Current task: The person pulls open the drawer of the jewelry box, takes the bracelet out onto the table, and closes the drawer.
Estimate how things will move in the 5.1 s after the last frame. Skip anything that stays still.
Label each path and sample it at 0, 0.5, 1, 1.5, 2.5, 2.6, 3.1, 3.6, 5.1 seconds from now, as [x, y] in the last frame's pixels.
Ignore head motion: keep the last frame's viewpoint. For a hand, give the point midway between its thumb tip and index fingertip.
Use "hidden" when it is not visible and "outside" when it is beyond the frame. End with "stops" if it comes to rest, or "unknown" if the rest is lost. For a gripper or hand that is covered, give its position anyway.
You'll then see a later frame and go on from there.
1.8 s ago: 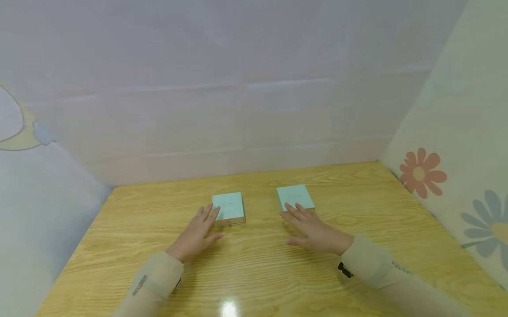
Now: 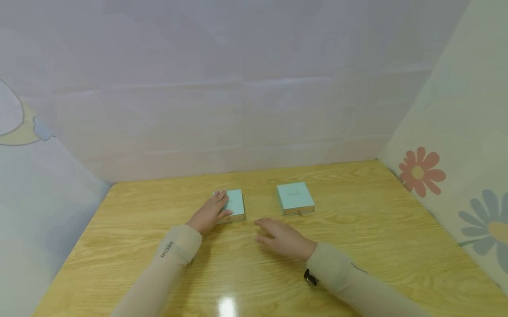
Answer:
right hand: [259, 230] [248, 227] [241, 226] [237, 228] [230, 228] stops

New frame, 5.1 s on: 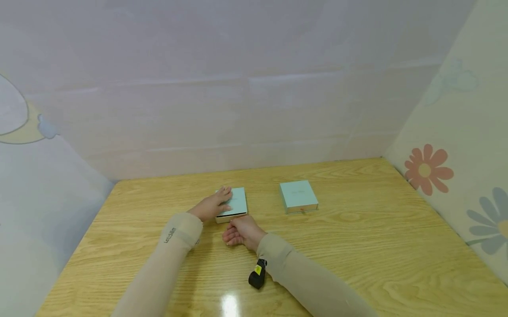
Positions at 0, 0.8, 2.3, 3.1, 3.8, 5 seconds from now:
right hand: [231, 227] [231, 229] [232, 230] [232, 233] [233, 237] [233, 245]

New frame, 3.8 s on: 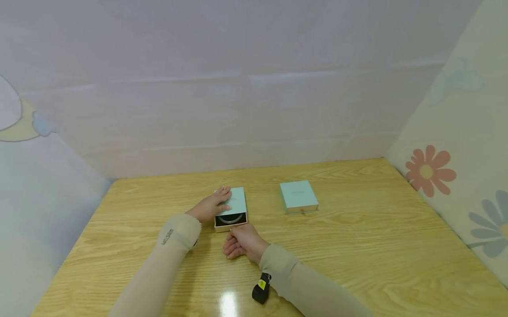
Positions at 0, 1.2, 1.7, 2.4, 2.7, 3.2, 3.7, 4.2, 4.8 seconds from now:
right hand: [232, 238] [231, 246] [232, 249] [232, 251] [231, 252] [231, 254] [232, 255] [232, 257] [231, 260]

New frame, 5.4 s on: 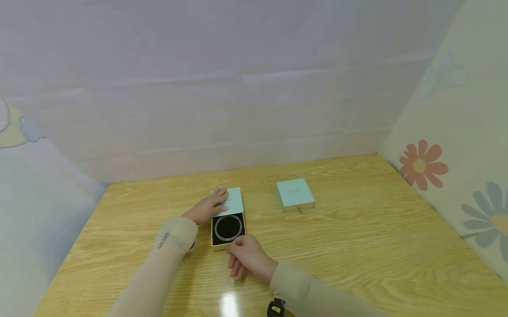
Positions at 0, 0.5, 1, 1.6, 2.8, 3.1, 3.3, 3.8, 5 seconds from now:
pale purple bangle bracelet: [229, 228] [229, 228] [227, 227] [227, 227] [228, 218] [230, 218] [233, 220] [240, 219] [252, 212]
right hand: [230, 253] [223, 236] [229, 242] [228, 241] [229, 221] [234, 216] [239, 212] [249, 209] [264, 205]

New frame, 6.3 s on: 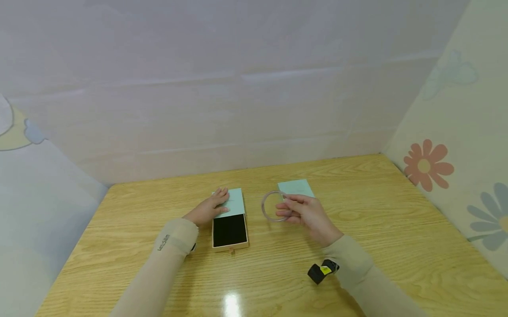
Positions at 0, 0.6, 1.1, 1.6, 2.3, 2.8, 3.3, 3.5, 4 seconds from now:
pale purple bangle bracelet: [275, 206] [285, 204] [292, 203] [301, 200] [314, 197] [324, 195] [330, 194] [333, 195] [336, 195]
right hand: [289, 199] [300, 197] [307, 198] [316, 194] [328, 192] [339, 190] [345, 190] [347, 190] [351, 191]

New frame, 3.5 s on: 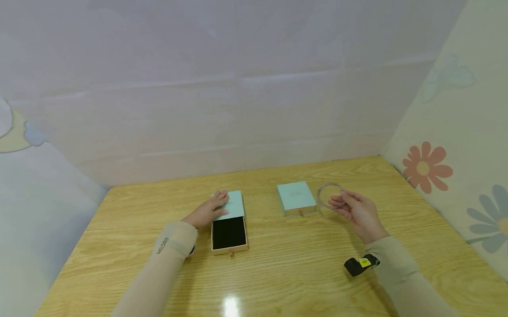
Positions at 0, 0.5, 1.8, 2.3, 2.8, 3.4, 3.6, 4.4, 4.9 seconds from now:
right hand: [346, 191] [350, 193] [348, 194] [347, 198] [348, 201] [347, 208] [347, 209] [354, 202] [348, 196]

